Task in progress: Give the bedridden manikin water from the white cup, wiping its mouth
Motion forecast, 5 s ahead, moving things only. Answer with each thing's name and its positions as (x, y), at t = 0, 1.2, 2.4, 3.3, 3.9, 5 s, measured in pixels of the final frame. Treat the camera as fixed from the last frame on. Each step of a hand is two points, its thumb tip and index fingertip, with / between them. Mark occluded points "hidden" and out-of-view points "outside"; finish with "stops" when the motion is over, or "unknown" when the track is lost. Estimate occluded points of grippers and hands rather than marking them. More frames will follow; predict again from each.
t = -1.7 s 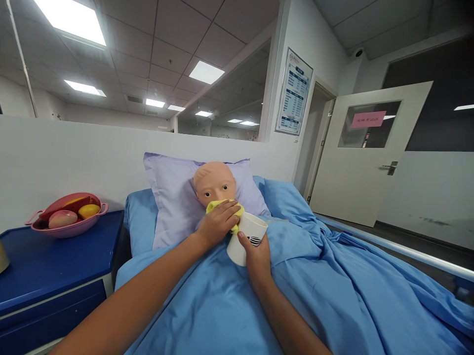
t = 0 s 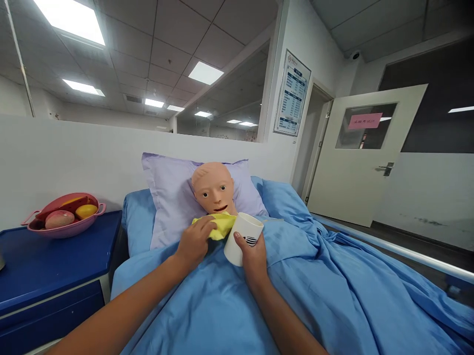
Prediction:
white cup with straw: (243, 239) (227, 251) (221, 255) (228, 249) stops
yellow cloth: (217, 225) (192, 257) (194, 241) stops
left hand: (209, 230)/(218, 228) (193, 286)/(195, 260) (183, 233)/(194, 230) (183, 236)/(193, 232) (183, 236)/(193, 232) (186, 241)/(191, 232)
right hand: (235, 230)/(244, 224) (220, 247)/(220, 236) (216, 243)/(217, 241) (221, 239)/(224, 236) (217, 242)/(220, 236) (218, 243)/(221, 237)

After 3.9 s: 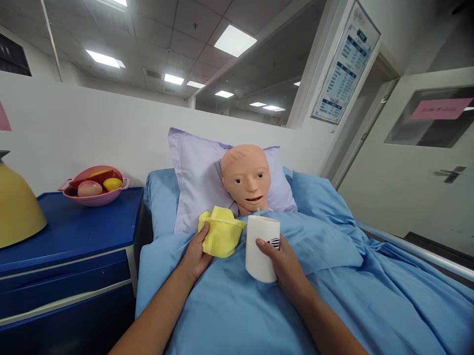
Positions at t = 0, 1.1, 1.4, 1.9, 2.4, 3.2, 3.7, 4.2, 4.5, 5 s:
white cup with straw: (262, 248) (262, 247) (262, 248) (262, 248) (262, 248) (263, 248) (276, 241) (288, 237) stops
yellow cloth: (221, 233) (221, 233) (221, 233) (221, 233) (221, 233) (222, 234) (226, 237) (283, 201) (267, 215) (286, 200)
left hand: (210, 222)/(219, 219) (215, 228)/(217, 219) (219, 233)/(218, 219) (217, 231)/(218, 220) (216, 230)/(218, 220) (216, 230)/(217, 219) (225, 232)/(220, 223) (281, 216)/(288, 205) (270, 231)/(274, 223) (281, 210)/(285, 204)
right hand: (256, 236)/(254, 229) (256, 237)/(254, 230) (256, 236)/(254, 230) (256, 236)/(255, 230) (255, 236)/(254, 229) (255, 238)/(256, 230) (268, 232)/(273, 224) (284, 225)/(287, 220) stops

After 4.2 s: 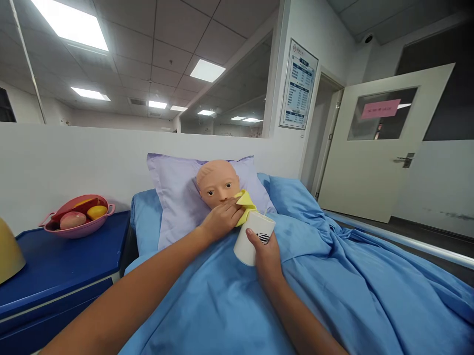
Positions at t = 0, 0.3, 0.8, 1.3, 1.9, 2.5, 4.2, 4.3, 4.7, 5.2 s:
white cup with straw: (254, 238) (254, 237) (253, 238) (251, 237) (251, 238) (251, 239) (216, 236) (190, 238) (107, 242) (103, 238)
yellow cloth: (244, 206) (233, 220) (244, 205) (231, 220) (235, 214) (246, 205) (98, 234) (78, 245) (45, 271) (61, 262)
left hand: (244, 220)/(247, 209) (237, 235)/(240, 226) (242, 214)/(244, 209) (234, 233)/(239, 233) (233, 226)/(237, 225) (238, 211)/(240, 212) (94, 223)/(101, 221) (73, 228)/(84, 230) (34, 259)/(44, 261) (51, 258)/(46, 247)
right hand: (247, 227)/(254, 223) (248, 227)/(254, 223) (247, 228)/(253, 223) (245, 227)/(252, 222) (245, 228)/(252, 222) (245, 229)/(252, 223) (198, 235)/(215, 224) unknown

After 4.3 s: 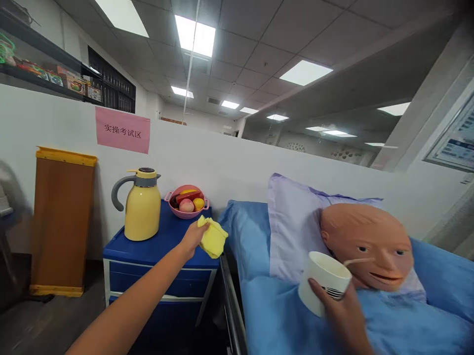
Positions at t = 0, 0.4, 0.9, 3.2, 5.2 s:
white cup with straw: (322, 285) (215, 236) (206, 228) stops
yellow cloth: (213, 238) (168, 236) (171, 230) (158, 234) (158, 234)
left hand: (212, 222)/(213, 224) (170, 227)/(172, 229) (172, 228)/(168, 217) (152, 284)/(154, 293) unknown

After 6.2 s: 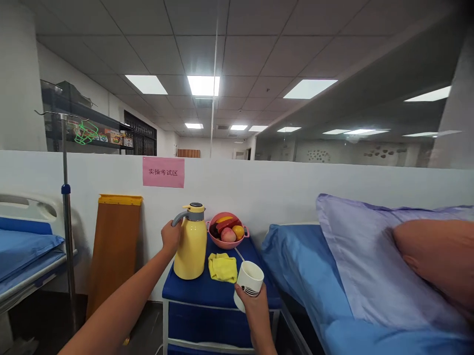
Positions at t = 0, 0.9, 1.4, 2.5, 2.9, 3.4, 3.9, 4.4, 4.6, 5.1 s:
white cup with straw: (249, 285) (238, 309) (239, 318) (241, 334) (241, 331) (233, 330) (234, 338) (239, 342) (239, 342) (239, 348)
yellow thermos jug with gray handle: (188, 245) (175, 254) (179, 259) (186, 266) (185, 265) (180, 266) (179, 273) (186, 275) (188, 275) (190, 278)
right hand: (238, 281)/(251, 275) (229, 324)/(246, 298) (229, 335)/(247, 304) (230, 348)/(251, 313) (229, 347)/(250, 312) (220, 351)/(242, 311) outside/(242, 320) outside/(246, 322) outside/(247, 324) outside/(246, 326)

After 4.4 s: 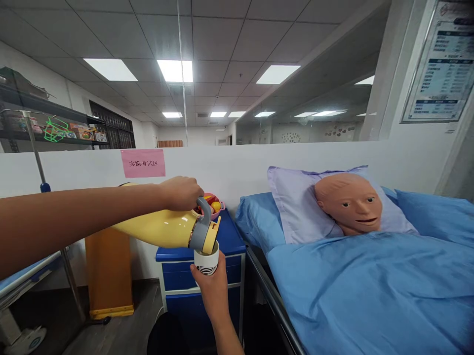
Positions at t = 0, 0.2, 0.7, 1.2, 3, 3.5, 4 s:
white cup with straw: (207, 261) (207, 261) (207, 265) (207, 266) (221, 267) (226, 267) (221, 268)
yellow thermos jug with gray handle: (167, 228) (169, 228) (171, 230) (171, 231) (184, 227) (179, 214) (176, 217)
left hand: (196, 202)/(192, 204) (197, 203)/(193, 205) (199, 205)/(195, 207) (200, 207)/(195, 209) (194, 191)/(190, 197) (164, 193)/(160, 201) (161, 199)/(159, 207)
right hand: (195, 265)/(209, 248) (195, 265)/(209, 249) (196, 266)/(210, 251) (196, 267)/(207, 252) (212, 266)/(224, 259) (218, 263)/(228, 261) (213, 265)/(223, 261)

